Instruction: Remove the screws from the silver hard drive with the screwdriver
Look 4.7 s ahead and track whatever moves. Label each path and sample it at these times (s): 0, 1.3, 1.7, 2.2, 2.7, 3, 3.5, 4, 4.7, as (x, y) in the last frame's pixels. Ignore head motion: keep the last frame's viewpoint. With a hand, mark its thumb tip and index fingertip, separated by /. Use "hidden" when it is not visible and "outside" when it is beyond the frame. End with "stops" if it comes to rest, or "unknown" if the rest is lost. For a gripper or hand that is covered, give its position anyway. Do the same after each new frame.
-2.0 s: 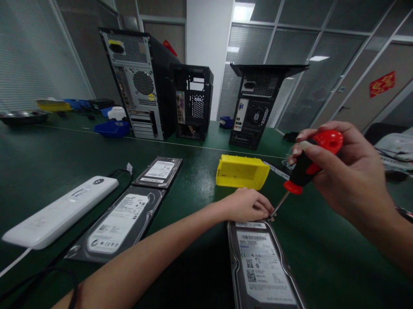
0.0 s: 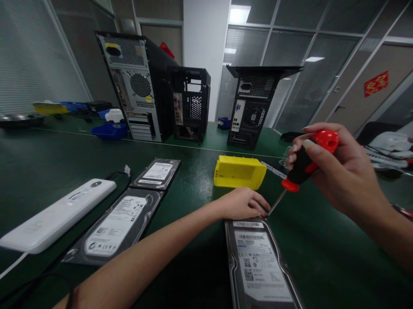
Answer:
red and black screwdriver: (302, 168) (275, 191) (271, 193) (265, 193) (291, 208) stops
right hand: (307, 146)/(305, 132) (275, 197)/(271, 182) (273, 198)/(268, 185) (267, 199)/(260, 188) (145, 258)/(138, 252) (143, 264)/(136, 262) (145, 259)/(135, 265) (152, 254)/(142, 259) (119, 270)/(119, 262)

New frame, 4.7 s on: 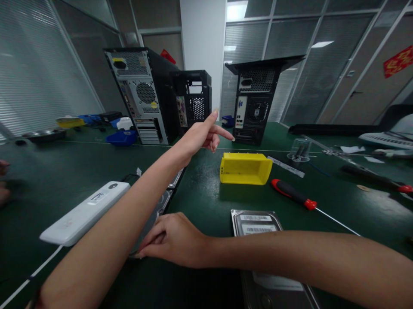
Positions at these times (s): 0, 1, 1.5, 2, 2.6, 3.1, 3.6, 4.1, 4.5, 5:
left hand: (222, 109)/(234, 141) (226, 121)/(233, 148) (220, 120)/(230, 149) (219, 119)/(230, 148) (216, 117)/(227, 145) (217, 118)/(228, 147) (220, 122)/(228, 148) (221, 123)/(228, 150) stops
right hand: (137, 259)/(137, 252) (136, 257)/(134, 247) (136, 257)/(137, 250) (139, 244)/(140, 239) (133, 261)/(137, 249) (138, 263)/(134, 261) (141, 263)/(134, 259) (142, 264)/(133, 258) (142, 265)/(134, 257) (142, 270)/(136, 265)

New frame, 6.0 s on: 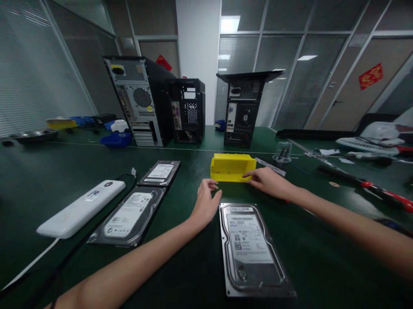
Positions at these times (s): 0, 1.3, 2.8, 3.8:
left hand: (219, 189)/(217, 183) (219, 186)/(227, 190) (220, 186)/(228, 191) (220, 190)/(226, 187)
right hand: (247, 181)/(245, 178) (220, 176)/(220, 170) (220, 176)/(219, 171) (231, 236)/(227, 239)

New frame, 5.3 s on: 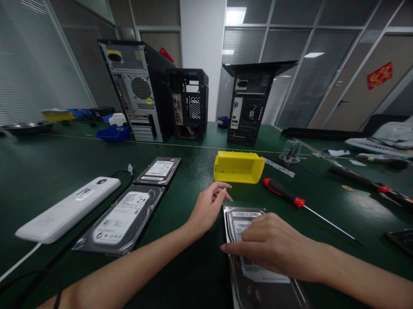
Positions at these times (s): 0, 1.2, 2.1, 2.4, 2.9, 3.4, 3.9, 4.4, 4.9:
red and black screwdriver: (288, 196) (288, 194) (269, 173) (266, 173) (265, 175) stops
left hand: (226, 190)/(233, 188) (225, 201)/(229, 203) (229, 254)/(230, 245) (229, 252)/(232, 247) (228, 251)/(229, 248) (226, 248)/(228, 244) (227, 251)/(228, 246) stops
right hand: (243, 251)/(224, 250) (277, 190)/(282, 184) (275, 168)/(263, 155) (269, 168)/(261, 155) (269, 170)/(260, 154) (269, 172)/(261, 155) (267, 174)/(261, 161) (265, 175)/(263, 162) (269, 177)/(263, 160)

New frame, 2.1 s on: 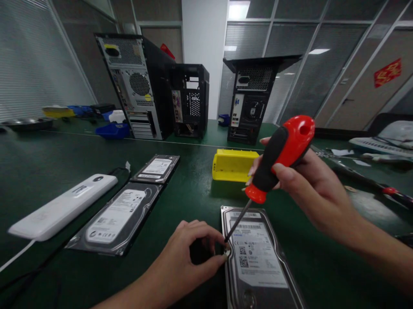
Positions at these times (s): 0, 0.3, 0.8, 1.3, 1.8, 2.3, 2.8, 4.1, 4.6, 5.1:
red and black screwdriver: (268, 173) (264, 173) (263, 175) (263, 175) (263, 176) (263, 177) (264, 178) (264, 179) (250, 179) (250, 180)
left hand: (225, 257)/(227, 247) (225, 254)/(228, 249) (224, 253)/(226, 250) (223, 250)/(224, 246) (224, 253)/(224, 248) (225, 254)/(225, 248) (226, 252)/(226, 247) (222, 252)/(227, 248) stops
right hand: (274, 168)/(262, 153) (267, 167)/(259, 153) (268, 170)/(258, 152) (268, 172)/(259, 153) (265, 174)/(259, 160) (264, 175)/(262, 161) (267, 177)/(261, 159) (272, 179)/(261, 147) (249, 182)/(244, 155) (246, 184)/(238, 122)

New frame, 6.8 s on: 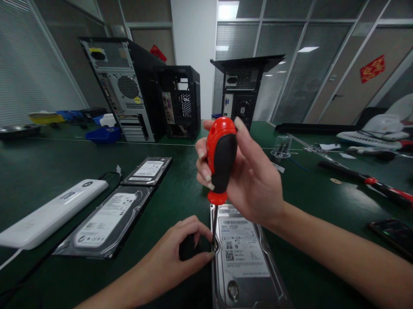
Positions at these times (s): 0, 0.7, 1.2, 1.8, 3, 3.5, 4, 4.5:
right hand: (232, 126)/(212, 131) (219, 129)/(211, 152) (239, 119)/(202, 132) (220, 131)/(218, 151) (220, 150)/(194, 143) (208, 147)/(212, 143) (209, 136)/(200, 141) (224, 124)/(207, 136)

